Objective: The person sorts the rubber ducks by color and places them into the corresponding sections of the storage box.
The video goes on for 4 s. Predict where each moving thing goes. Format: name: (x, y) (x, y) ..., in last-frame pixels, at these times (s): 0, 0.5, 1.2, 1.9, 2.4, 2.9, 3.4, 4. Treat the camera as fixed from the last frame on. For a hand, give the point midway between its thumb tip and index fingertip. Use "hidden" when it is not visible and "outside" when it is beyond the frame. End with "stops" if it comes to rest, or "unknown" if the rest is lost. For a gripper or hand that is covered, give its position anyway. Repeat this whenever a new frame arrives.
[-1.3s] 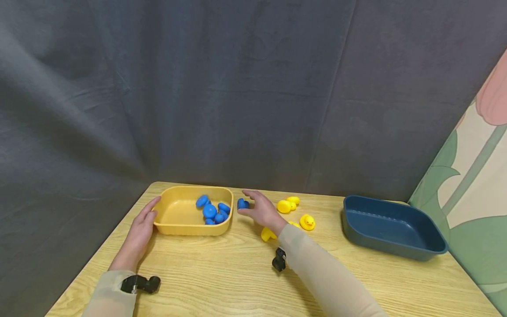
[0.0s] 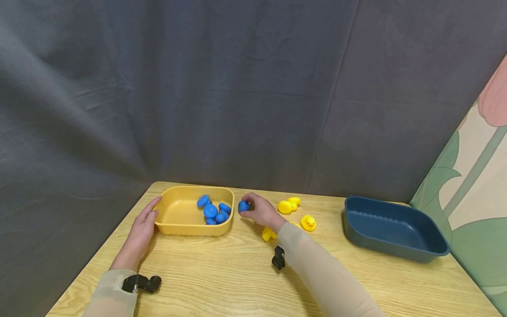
blue rubber duck: (245, 207) (246, 208) (243, 197) (223, 199) (209, 209) (200, 212) (179, 221) (179, 221)
right hand: (247, 207) (249, 209) (247, 197) (227, 200) (212, 208) (205, 212) (207, 211) (222, 206)

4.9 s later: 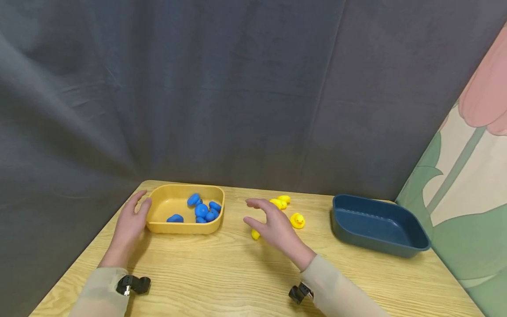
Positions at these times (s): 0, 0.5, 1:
left hand: (152, 193) (169, 189) (205, 190)
right hand: (251, 211) (269, 213) (292, 215)

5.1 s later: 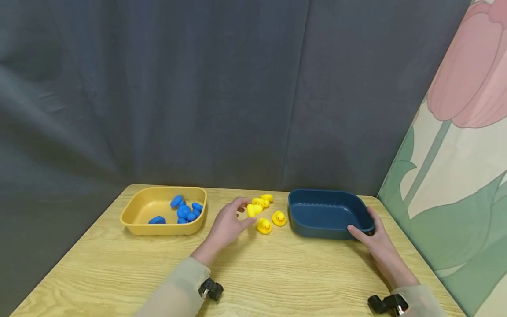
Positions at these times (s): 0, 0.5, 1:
yellow rubber duck: (254, 210) (277, 204) (292, 203)
left hand: (259, 211) (283, 206) (298, 206)

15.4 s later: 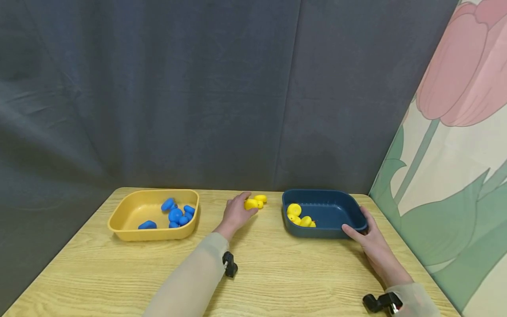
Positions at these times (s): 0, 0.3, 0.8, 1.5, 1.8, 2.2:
yellow rubber duck: (253, 204) (253, 204) (254, 207) (258, 206) (268, 201) (285, 201)
left hand: (260, 201) (259, 202) (260, 206) (264, 203) (273, 200) (291, 200)

